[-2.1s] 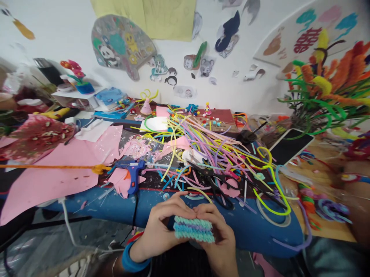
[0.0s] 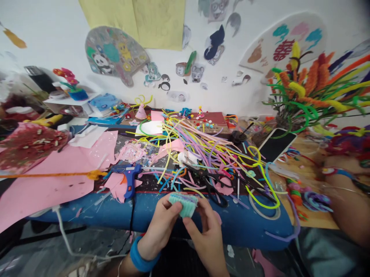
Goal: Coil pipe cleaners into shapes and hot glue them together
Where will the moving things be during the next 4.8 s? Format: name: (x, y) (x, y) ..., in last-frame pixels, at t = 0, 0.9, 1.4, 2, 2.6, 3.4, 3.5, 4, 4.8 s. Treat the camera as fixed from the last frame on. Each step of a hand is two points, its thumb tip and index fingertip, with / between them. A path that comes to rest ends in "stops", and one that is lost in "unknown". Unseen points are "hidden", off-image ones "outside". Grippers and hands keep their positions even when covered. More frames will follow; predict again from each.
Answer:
mint green and purple pipe cleaner piece: (185, 204) (193, 215) (196, 218) (198, 222) (197, 220) (198, 215) (198, 213) (195, 216) (194, 215)
left hand: (181, 202)/(185, 198) (193, 227)/(194, 193) (191, 224)/(195, 210) (194, 231)/(193, 210) (194, 229)/(189, 216) (201, 228)/(192, 209) (205, 236)/(193, 203) (197, 226)/(192, 215) (193, 216)/(192, 216)
right hand: (187, 216)/(192, 200) (192, 223)/(195, 208) (194, 229)/(194, 208) (195, 231)/(197, 218) (202, 227)/(197, 218) (203, 215)/(201, 214) stops

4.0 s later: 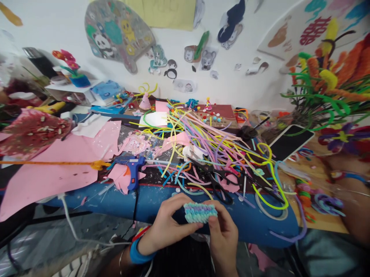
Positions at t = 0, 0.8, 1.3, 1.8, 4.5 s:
mint green and purple pipe cleaner piece: (200, 213) (200, 213) (198, 205) (197, 229) hidden
left hand: (202, 224)/(197, 212) (199, 214)/(197, 213) (198, 214)/(194, 206) (200, 246)/(198, 223) unknown
right hand: (210, 214)/(205, 209) (210, 211)/(207, 210) (192, 214)/(197, 200) (202, 239)/(196, 221) (249, 155)/(247, 158)

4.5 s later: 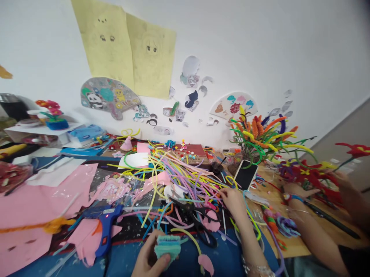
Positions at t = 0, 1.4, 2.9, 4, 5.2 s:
mint green and purple pipe cleaner piece: hidden (170, 263) outside outside outside
pale yellow pipe cleaner: hidden (215, 221) (199, 262) outside outside
right hand: (221, 189)/(220, 192) (220, 224)/(211, 221) outside/(193, 252) outside outside

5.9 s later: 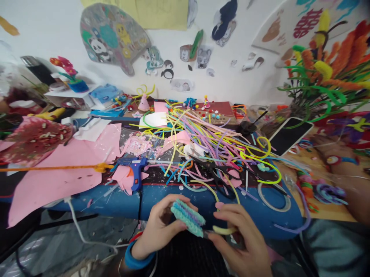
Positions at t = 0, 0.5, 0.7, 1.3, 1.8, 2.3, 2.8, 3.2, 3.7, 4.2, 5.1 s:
mint green and purple pipe cleaner piece: (188, 218) (187, 216) (188, 224) (189, 197) (192, 196) (190, 199) (188, 194) stops
pale yellow pipe cleaner: (228, 231) (246, 216) (255, 209) (263, 206) (252, 201) (259, 202) (221, 255) outside (205, 272) (191, 274) outside
left hand: (189, 224)/(189, 200) (190, 200)/(205, 208) (197, 201)/(204, 221) (196, 196)/(197, 192) (204, 199)/(201, 189) (202, 221)/(201, 197) (224, 253)/(220, 255) outside (203, 271)/outside (181, 272)/(185, 271) outside

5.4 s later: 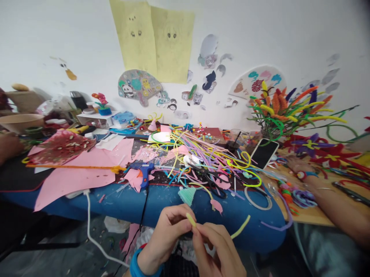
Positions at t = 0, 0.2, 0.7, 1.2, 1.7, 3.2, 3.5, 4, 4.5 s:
pale yellow pipe cleaner: (193, 222) (193, 220) (197, 226) (195, 225) (194, 227) (176, 214) (177, 216) (176, 222) (180, 219)
left hand: (190, 220)/(192, 225) (195, 221)/(193, 229) (187, 225)/(198, 223) (191, 224)/(192, 235) (194, 229)/(194, 233) (175, 211)/(173, 219) (174, 215)/(175, 216) (172, 219)/(173, 222) (175, 218)/(180, 219)
right hand: (198, 230)/(194, 232) (199, 229)/(195, 229) (203, 231)/(199, 234) (200, 223)/(195, 228) (198, 225)/(196, 230) (180, 225)/(177, 219) (185, 225)/(178, 222) (183, 228)/(178, 228) (187, 226)/(183, 227)

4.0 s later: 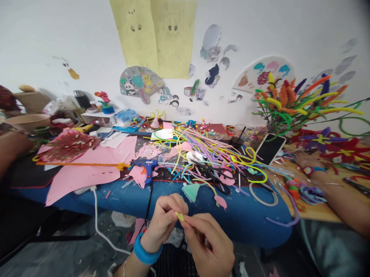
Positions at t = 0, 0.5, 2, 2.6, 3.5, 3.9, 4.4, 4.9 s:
pale yellow pipe cleaner: (180, 216) (184, 213) (192, 220) (192, 229) (183, 213) (184, 212) (184, 222) (186, 222)
left hand: (176, 214)/(177, 217) (180, 212)/(185, 214) (194, 222)/(193, 225) (195, 229)/(193, 231) (183, 212)/(179, 218) (183, 210)/(183, 216) (182, 220)/(183, 220) (184, 216)/(184, 222)
right hand: (187, 222)/(183, 223) (191, 221)/(187, 221) (201, 222)/(195, 221) (199, 224)/(195, 226) (189, 226)/(183, 221) (191, 222)/(185, 217) (190, 227)/(184, 226) (192, 229)/(186, 227)

